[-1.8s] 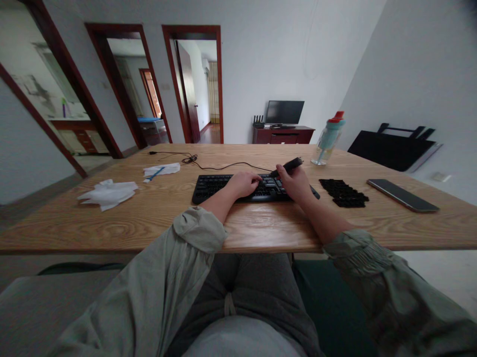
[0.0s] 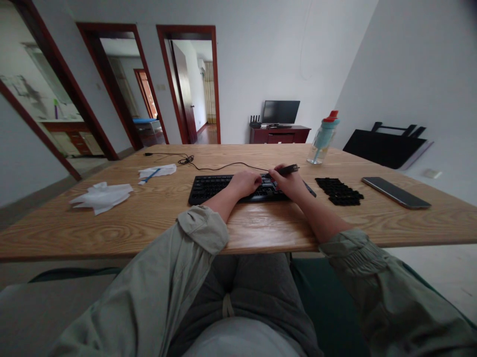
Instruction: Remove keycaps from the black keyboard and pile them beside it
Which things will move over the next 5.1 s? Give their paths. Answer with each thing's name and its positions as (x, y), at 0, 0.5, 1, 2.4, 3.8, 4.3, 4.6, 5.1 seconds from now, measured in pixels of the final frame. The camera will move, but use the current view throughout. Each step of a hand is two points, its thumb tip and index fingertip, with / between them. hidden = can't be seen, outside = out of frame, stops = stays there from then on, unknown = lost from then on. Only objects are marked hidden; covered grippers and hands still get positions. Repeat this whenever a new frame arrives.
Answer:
black utility knife: (285, 172) (280, 168) (277, 164) (268, 157) (266, 159) (247, 146) (231, 143) (226, 147)
left hand: (260, 183)/(260, 185) (259, 182)/(256, 182) (262, 179)/(260, 175) (269, 167)/(263, 167) (269, 166)/(264, 168) (255, 152)/(251, 158) (240, 149)/(236, 152) (233, 154)/(230, 159)
right hand: (270, 171)/(272, 174) (264, 179)/(266, 178) (265, 177)/(264, 176) (259, 183)/(263, 177) (259, 183)/(262, 176) (259, 184)/(263, 182) stops

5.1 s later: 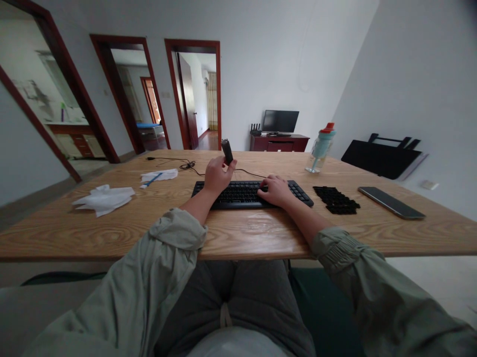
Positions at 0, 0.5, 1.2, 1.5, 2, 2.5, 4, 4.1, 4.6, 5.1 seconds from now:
black utility knife: (227, 154) (269, 167) (276, 172) (276, 173) (274, 174) (283, 175) (288, 176) (288, 176) (283, 179) (283, 178)
left hand: (234, 161)/(231, 165) (265, 176)/(266, 173) (258, 189)/(257, 189) stops
right hand: (259, 191)/(261, 188) (262, 176)/(263, 171) (266, 173)/(269, 178) (266, 173)/(270, 178) (265, 176)/(268, 179) (274, 177)/(276, 178) (273, 175)/(275, 179) (272, 175)/(275, 179) stops

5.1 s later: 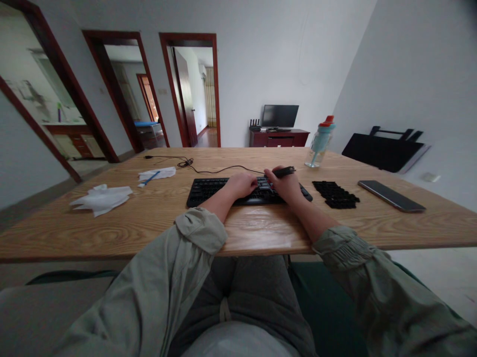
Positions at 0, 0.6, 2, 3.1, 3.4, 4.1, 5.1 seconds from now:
black utility knife: (281, 174) (279, 174) (279, 178) (274, 179) (272, 183) (285, 175) (283, 173)
left hand: (256, 186)/(256, 187) (256, 185)/(253, 187) (257, 185)/(256, 187) (259, 187)/(262, 187) (258, 186)/(262, 186) (258, 187)/(262, 184) (255, 177)/(255, 177)
right hand: (266, 171)/(270, 175) (265, 172)/(269, 176) (264, 177)/(268, 178) (262, 176)/(261, 173) (262, 179)/(260, 175) (271, 169)/(269, 169) (271, 165)/(265, 174)

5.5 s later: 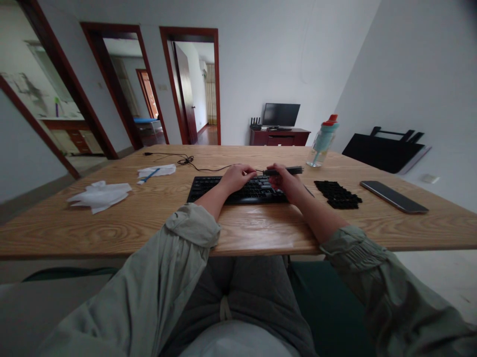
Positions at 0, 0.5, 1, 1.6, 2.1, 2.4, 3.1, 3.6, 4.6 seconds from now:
left hand: (257, 174)/(257, 174) (252, 175)/(255, 167) (258, 180)/(257, 178) (263, 186)/(263, 170) (264, 184)/(263, 169) (264, 186)/(263, 173) (256, 182)/(256, 181) (256, 186)/(257, 185) (258, 184)/(258, 185)
right hand: (275, 165)/(267, 169) (272, 167)/(273, 177) (273, 165)/(272, 175) (273, 164)/(274, 179) (275, 163)/(277, 181) (275, 163)/(277, 180) (274, 165)/(275, 178) stops

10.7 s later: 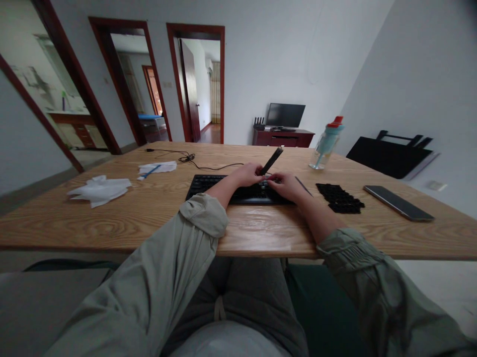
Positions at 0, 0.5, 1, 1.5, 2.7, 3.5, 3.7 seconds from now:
black utility knife: (271, 162) (270, 166) (266, 163) (253, 153) (187, 135) (196, 142) (200, 144)
black keycap: hidden hidden hidden hidden (317, 169) (366, 208) (367, 207)
left hand: (266, 179)/(263, 177) (266, 172)/(260, 171) (266, 169)/(262, 169) (260, 162)/(259, 165) (197, 142)/(196, 148) (204, 150)/(201, 156) (206, 150)/(203, 155)
right hand: (268, 181)/(266, 182) (267, 185)/(261, 182) (265, 186)/(260, 184) (264, 185)/(257, 179) (318, 172)/(320, 171) (368, 216)/(367, 211) (365, 216)/(367, 210)

